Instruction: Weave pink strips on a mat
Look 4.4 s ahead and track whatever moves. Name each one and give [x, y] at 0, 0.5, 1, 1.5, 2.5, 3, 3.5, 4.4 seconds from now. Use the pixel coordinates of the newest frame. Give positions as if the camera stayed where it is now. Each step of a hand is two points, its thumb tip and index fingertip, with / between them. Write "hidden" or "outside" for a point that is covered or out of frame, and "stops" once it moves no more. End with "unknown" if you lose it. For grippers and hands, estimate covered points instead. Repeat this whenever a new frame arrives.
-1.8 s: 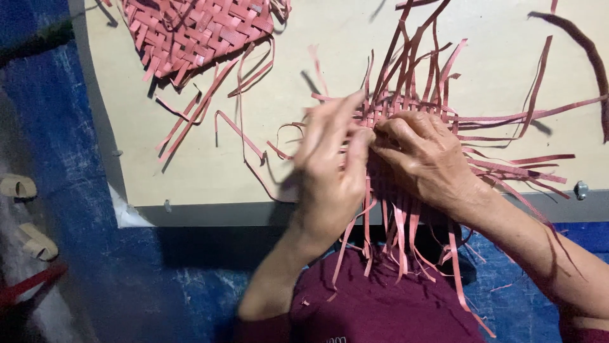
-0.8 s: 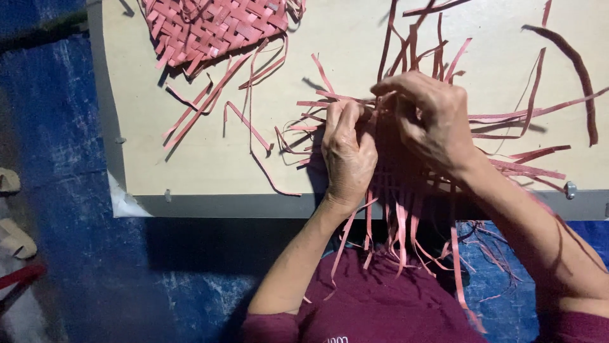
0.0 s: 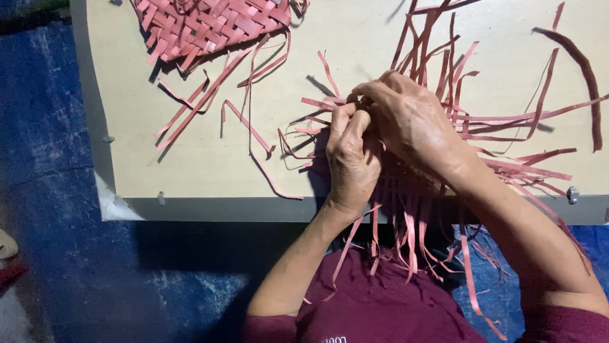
small pink woven mat with long loose strips: [409, 150] [410, 151] [408, 152] [416, 149] [422, 155] stops
left hand: [377, 139]/[368, 138] [358, 141]/[372, 138] [363, 115]/[363, 104] [374, 113]/[379, 97] [384, 121]/[403, 110] [379, 130]/[397, 126] [386, 127]/[385, 112] [379, 122]/[382, 122]
right hand: [386, 105]/[354, 92] [382, 102]/[376, 96] [407, 109]/[391, 106] [464, 98]/[446, 93] [430, 127]/[421, 106] [427, 122]/[418, 110] [429, 125]/[419, 116] [455, 104]/[442, 106]

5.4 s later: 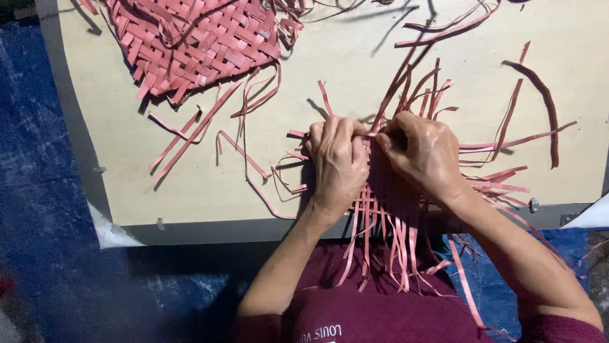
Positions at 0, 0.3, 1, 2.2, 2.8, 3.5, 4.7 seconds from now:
left hand: [356, 137]/[362, 139] [367, 133]/[358, 135] [362, 134]/[368, 130] [366, 134]/[367, 140] [365, 144]/[369, 134] [364, 143]/[370, 134] [388, 125]/[393, 127]
right hand: [387, 138]/[390, 135] [382, 139]/[391, 136] [388, 133]/[393, 136] [385, 149]/[388, 143] [400, 129]/[395, 124] [394, 145]/[388, 132] [449, 137]/[430, 118]

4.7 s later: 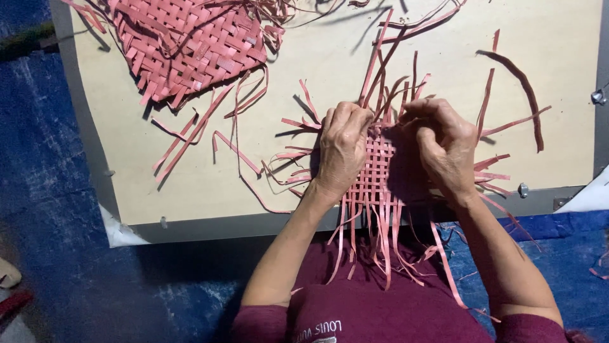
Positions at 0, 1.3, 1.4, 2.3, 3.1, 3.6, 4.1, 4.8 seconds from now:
small pink woven mat with long loose strips: [383, 164] [378, 168] [378, 167] [380, 166] [381, 167] [382, 167] [378, 173] [392, 177]
left hand: [368, 119]/[373, 121] [366, 129]/[367, 131] [365, 133]/[367, 135] [370, 128]/[372, 132] [374, 128]/[377, 126] [369, 125]/[375, 128] [351, 119]/[362, 115] [374, 156]/[391, 135]
right hand: [421, 125]/[401, 108] [396, 144]/[391, 131] [394, 135]/[396, 114] [391, 116]/[413, 100] [391, 138]/[390, 124] [392, 119]/[404, 110] [395, 124]/[405, 107] [430, 119]/[435, 96]

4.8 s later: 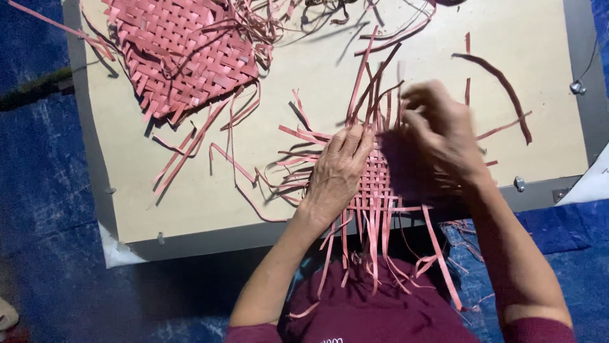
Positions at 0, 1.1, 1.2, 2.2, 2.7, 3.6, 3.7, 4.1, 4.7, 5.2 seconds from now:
small pink woven mat with long loose strips: [375, 170] [388, 170] [389, 171] [387, 173] [386, 174] [383, 173] [381, 171] [378, 168] [384, 171] [381, 174]
left hand: [358, 154]/[371, 132] [398, 147]/[390, 127] [403, 143]/[394, 126] [407, 145]/[391, 137] [404, 142]/[393, 128] [404, 144]/[393, 129] [403, 143]/[392, 129] [402, 142]/[390, 127] [381, 136]/[389, 125] [397, 148]/[390, 136]
right hand: [402, 114]/[402, 93] [422, 228]/[421, 210] [422, 219]/[427, 205] [412, 228]/[410, 217] [413, 234]/[404, 221] [444, 175]/[425, 148] [432, 168]/[418, 144] [426, 160]/[416, 140] [441, 158]/[427, 134] [404, 157]/[409, 137]

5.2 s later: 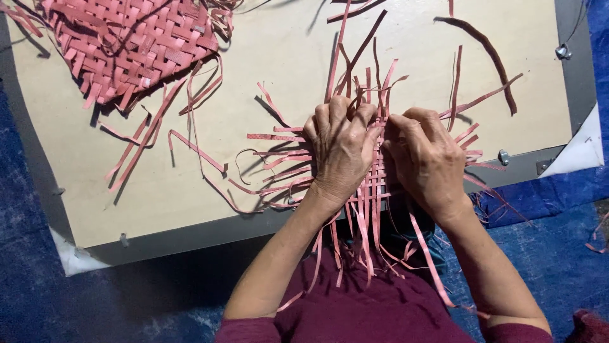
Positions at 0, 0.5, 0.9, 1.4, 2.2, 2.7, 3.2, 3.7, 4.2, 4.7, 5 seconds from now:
left hand: [379, 131]/[371, 118] [377, 131]/[371, 118] [379, 134]/[368, 123] [387, 119]/[365, 136] [375, 122]/[362, 124] [378, 126]/[367, 124] [368, 123]/[372, 108] [377, 113]/[374, 110] [379, 116]/[372, 110] [377, 117]/[370, 113] [371, 117]/[367, 116]
right hand: [387, 140]/[391, 119] [394, 116]/[392, 106] [396, 116]/[393, 116] [399, 116]/[401, 125] [401, 120]/[381, 119] [386, 118]/[389, 131] [386, 120]/[390, 101] [383, 114]/[382, 106] [386, 114]/[383, 106] [385, 116]/[387, 97] [387, 112]/[383, 106]

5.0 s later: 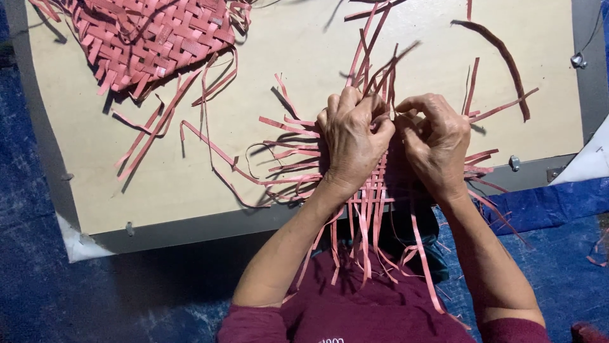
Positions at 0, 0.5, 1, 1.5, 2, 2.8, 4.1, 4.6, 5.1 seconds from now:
left hand: [382, 120]/[379, 119] [381, 119]/[383, 115] [383, 120]/[381, 124] [390, 115]/[381, 128] [383, 125]/[376, 129] [374, 128]/[371, 129] [361, 118]/[394, 106] [361, 116]/[381, 95] [369, 138]/[376, 122]
right hand: [399, 116]/[396, 110] [403, 108]/[403, 109] [398, 119]/[405, 123] [408, 126]/[398, 125] [414, 132]/[399, 131] [420, 133]/[402, 133] [374, 143]/[385, 127] [399, 121]/[399, 125] [401, 118]/[401, 123]

